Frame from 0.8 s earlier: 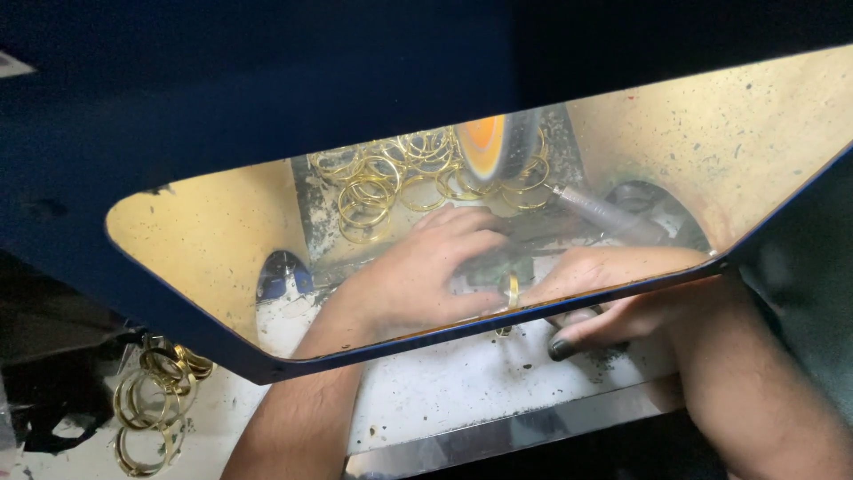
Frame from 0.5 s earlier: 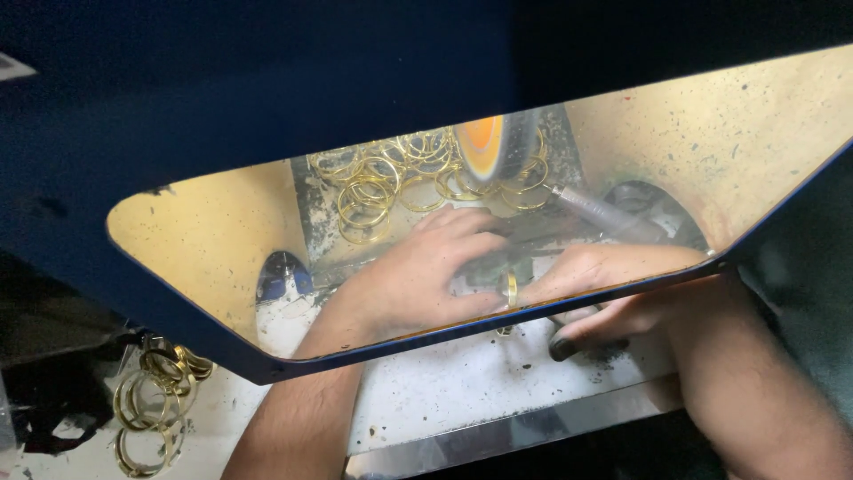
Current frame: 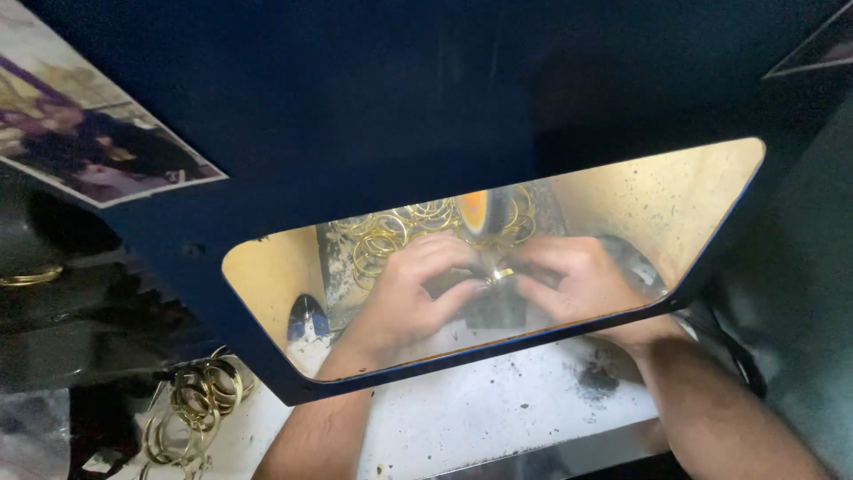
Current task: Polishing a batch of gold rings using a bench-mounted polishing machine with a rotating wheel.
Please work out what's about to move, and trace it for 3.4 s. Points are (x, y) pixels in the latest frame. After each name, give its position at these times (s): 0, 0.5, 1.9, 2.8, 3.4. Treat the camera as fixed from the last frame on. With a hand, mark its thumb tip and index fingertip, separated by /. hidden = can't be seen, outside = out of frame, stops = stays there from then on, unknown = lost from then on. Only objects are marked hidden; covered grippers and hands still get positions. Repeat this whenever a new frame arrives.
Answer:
gold bangle ring: (497, 273) (497, 255) (486, 348) (494, 348) (495, 347)
left hand: (487, 286)/(488, 271) (471, 266)/(473, 251) (481, 338)/(489, 332) (498, 375)/(523, 307) (502, 355)/(508, 302)
right hand: (506, 273)/(511, 268) (510, 257)/(511, 248) (531, 397)/(491, 385) (529, 357)/(502, 356) (536, 369)/(531, 364)

